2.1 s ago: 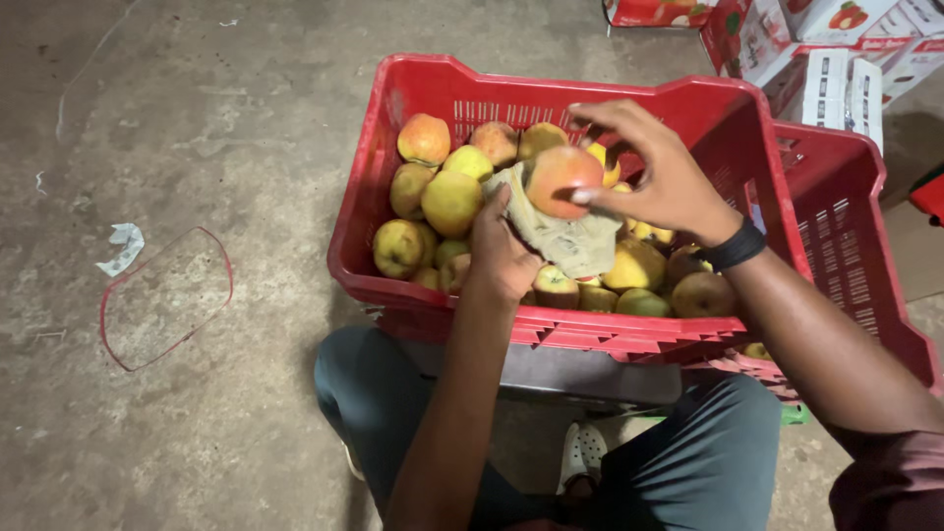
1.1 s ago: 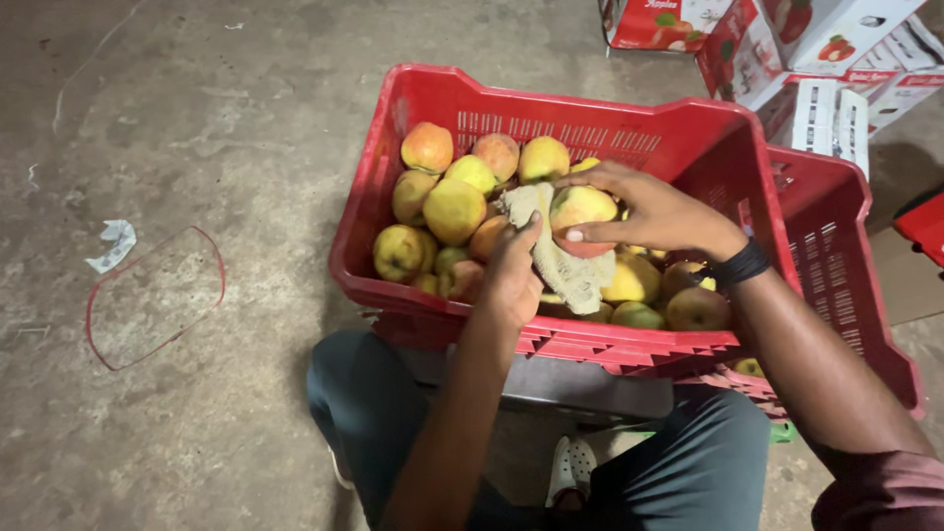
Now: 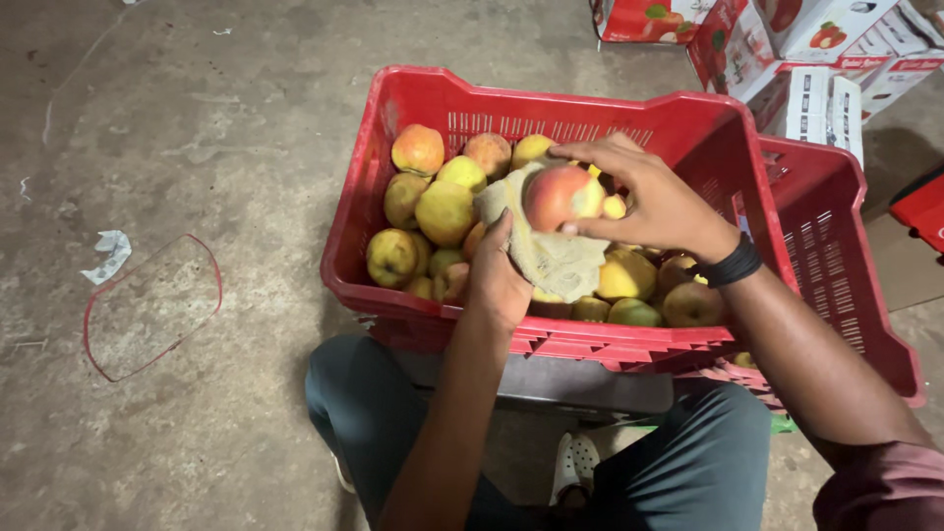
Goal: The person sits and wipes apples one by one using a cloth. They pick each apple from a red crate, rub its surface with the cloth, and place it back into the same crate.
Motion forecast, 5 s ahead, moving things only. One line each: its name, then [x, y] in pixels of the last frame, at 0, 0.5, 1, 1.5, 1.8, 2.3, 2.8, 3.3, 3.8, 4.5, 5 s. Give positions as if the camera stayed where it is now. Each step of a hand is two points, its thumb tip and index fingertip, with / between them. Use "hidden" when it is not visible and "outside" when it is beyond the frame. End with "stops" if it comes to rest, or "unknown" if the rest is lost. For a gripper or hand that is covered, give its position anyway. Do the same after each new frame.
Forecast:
beige wiping cloth: [549, 251] [549, 249] [540, 246] [541, 272] [545, 253] [530, 263] [535, 243] [532, 238] [538, 237] [540, 241] [542, 273]
red and yellow apple: [563, 199] [559, 188] [556, 186] [541, 220] [550, 192] [556, 220] [553, 194] [548, 179] [551, 168] [556, 179] [545, 221]
left hand: [504, 211]/[526, 196] [499, 212]/[520, 193] [493, 211]/[520, 189] [490, 212]/[521, 190] [494, 210]/[516, 189] [490, 214]/[513, 191] [483, 212]/[508, 187] [480, 211]/[504, 187] [490, 206]/[513, 183] [495, 205]/[511, 182] [492, 205]/[521, 187]
right hand: [570, 234]/[554, 151] [565, 229]/[567, 152] [563, 228]/[553, 143] [564, 244]/[544, 163] [564, 235]/[556, 156] [573, 258]/[545, 182] [574, 221]/[566, 136] [568, 220]/[562, 136] [554, 217]/[568, 120] [548, 206]/[565, 143] [559, 249]/[542, 184]

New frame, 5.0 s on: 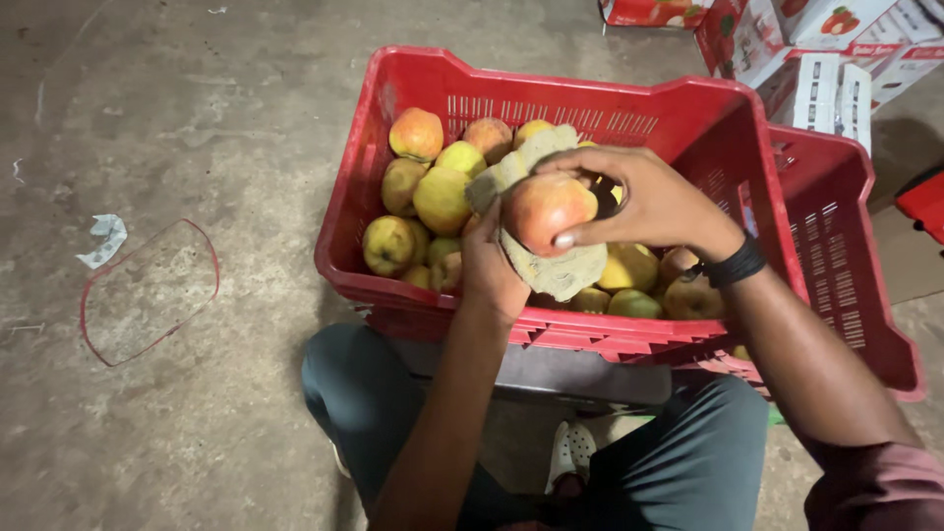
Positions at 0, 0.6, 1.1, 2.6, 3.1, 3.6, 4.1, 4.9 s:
red and yellow apple: [550, 212] [545, 200] [546, 203] [574, 200] [558, 196] [558, 215] [566, 220] [552, 223]
right hand: [564, 242]/[547, 174] [575, 234]/[554, 162] [561, 245]/[543, 164] [580, 235]/[565, 162] [558, 232]/[553, 156] [568, 184]/[560, 172] [562, 214]/[540, 186] [557, 194]/[548, 179]

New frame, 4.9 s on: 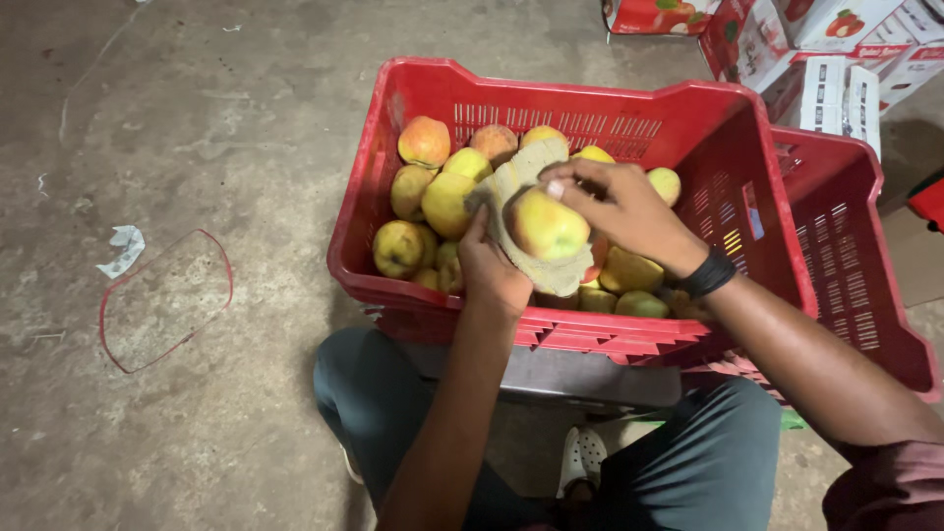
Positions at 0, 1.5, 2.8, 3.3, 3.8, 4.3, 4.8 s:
beige wiping cloth: [534, 263] [539, 247] [524, 190] [513, 185] [506, 189] [520, 189] [544, 198]
red and yellow apple: [550, 223] [546, 197] [581, 243] [883, 239] hidden hidden hidden
yellow-red apple with sticker: [690, 305] [690, 305] [690, 305] [690, 305] [690, 305] [701, 289] [699, 267]
left hand: [482, 207]/[508, 184] [478, 207]/[513, 182] [480, 205]/[507, 182] [487, 187]/[501, 171] [476, 194]/[491, 175] [486, 196]/[503, 179] [502, 192]/[525, 174]
right hand: [554, 194]/[546, 180] [563, 178]/[562, 150] [582, 269]/[553, 215] [860, 253]/[886, 239] [809, 276]/[827, 275] [674, 296]/[680, 273] [688, 250]/[676, 237]

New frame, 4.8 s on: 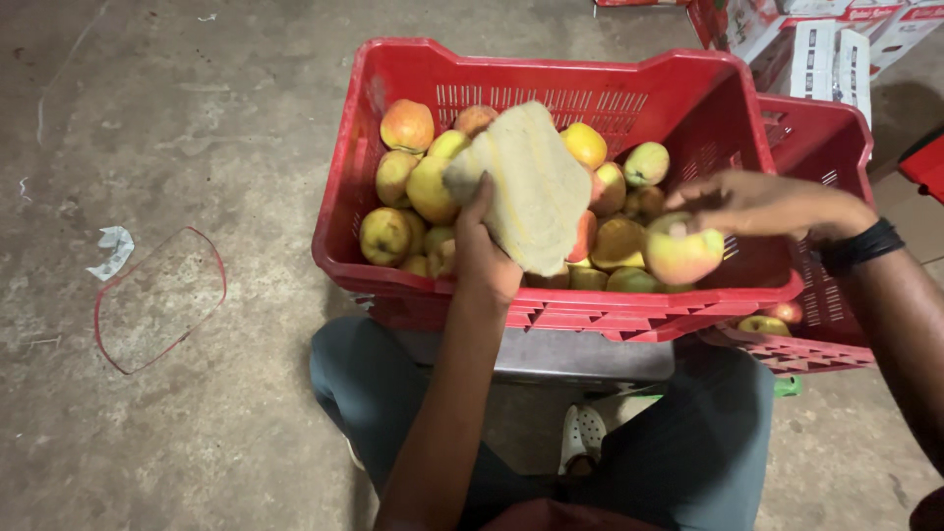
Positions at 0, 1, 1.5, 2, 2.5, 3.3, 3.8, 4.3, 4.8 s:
beige wiping cloth: [527, 183] [516, 234] [527, 239] [524, 181] [536, 246] [530, 256] [531, 232] [508, 187] [528, 244]
yellow-red apple with sticker: [683, 248] [546, 214] [519, 187] [547, 222] [540, 199] [537, 211] [538, 183] [537, 228] [529, 194]
left hand: [484, 178]/[507, 159] [488, 189]/[514, 171] [479, 182]/[515, 161] [502, 189]/[533, 175] [482, 187]/[512, 168] stops
right hand: [673, 230]/[662, 217] [556, 188]/[574, 225] [540, 235]/[523, 168] [550, 205]/[528, 188] [542, 235]/[523, 164] [557, 244]/[533, 178] [564, 177]/[557, 139] [557, 236]/[533, 188] [538, 230]/[526, 159]

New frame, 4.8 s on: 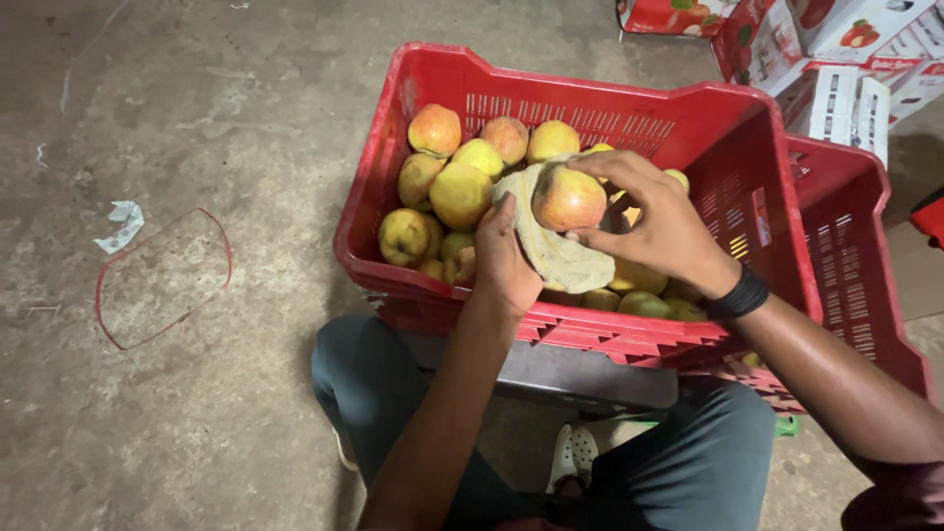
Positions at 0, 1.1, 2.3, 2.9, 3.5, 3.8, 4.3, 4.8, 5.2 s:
beige wiping cloth: [555, 248] [554, 265] [555, 233] [557, 219] [555, 220] [538, 224] [561, 243] [566, 230] [560, 243]
yellow-red apple with sticker: [569, 198] [570, 220] [591, 183] [600, 162] [600, 164] [576, 208] [584, 195] [588, 174] [586, 198]
left hand: [509, 192]/[540, 173] [532, 185]/[557, 173] [524, 191]/[554, 173] [522, 188]/[555, 172] [515, 192]/[541, 172] [509, 194]/[536, 173] [523, 187]/[553, 175] stops
right hand: [574, 235]/[570, 162] [581, 251]/[571, 180] [587, 229]/[604, 137] [586, 216]/[612, 132] [585, 217]/[619, 118] [575, 250]/[574, 166] [597, 232]/[597, 156] [596, 214]/[606, 136] [592, 236]/[591, 159]

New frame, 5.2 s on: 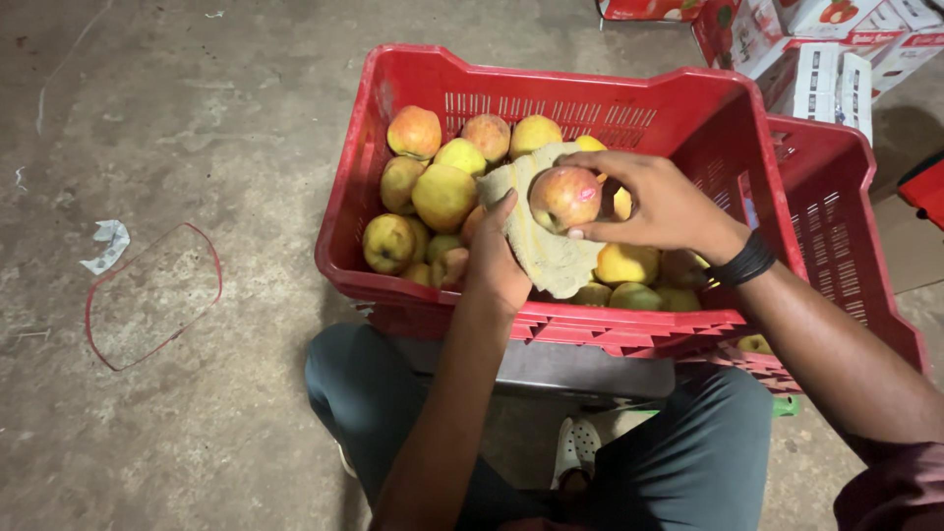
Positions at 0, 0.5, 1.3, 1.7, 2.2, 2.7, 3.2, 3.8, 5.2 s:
beige wiping cloth: [546, 245] [541, 261] [546, 268] [550, 246] [551, 266] [548, 268] [545, 239] [531, 190] [548, 247]
yellow-red apple with sticker: [566, 199] [564, 224] [553, 223] [557, 190] [555, 215] [554, 224] [568, 180] [554, 240] [565, 197]
right hand: [574, 238]/[569, 160] [577, 246]/[557, 187] [579, 253]/[555, 194] [576, 225]/[580, 155] [584, 227]/[577, 185] [575, 251]/[565, 196] [568, 224]/[589, 145] [567, 274]/[548, 206] [575, 237]/[569, 154]

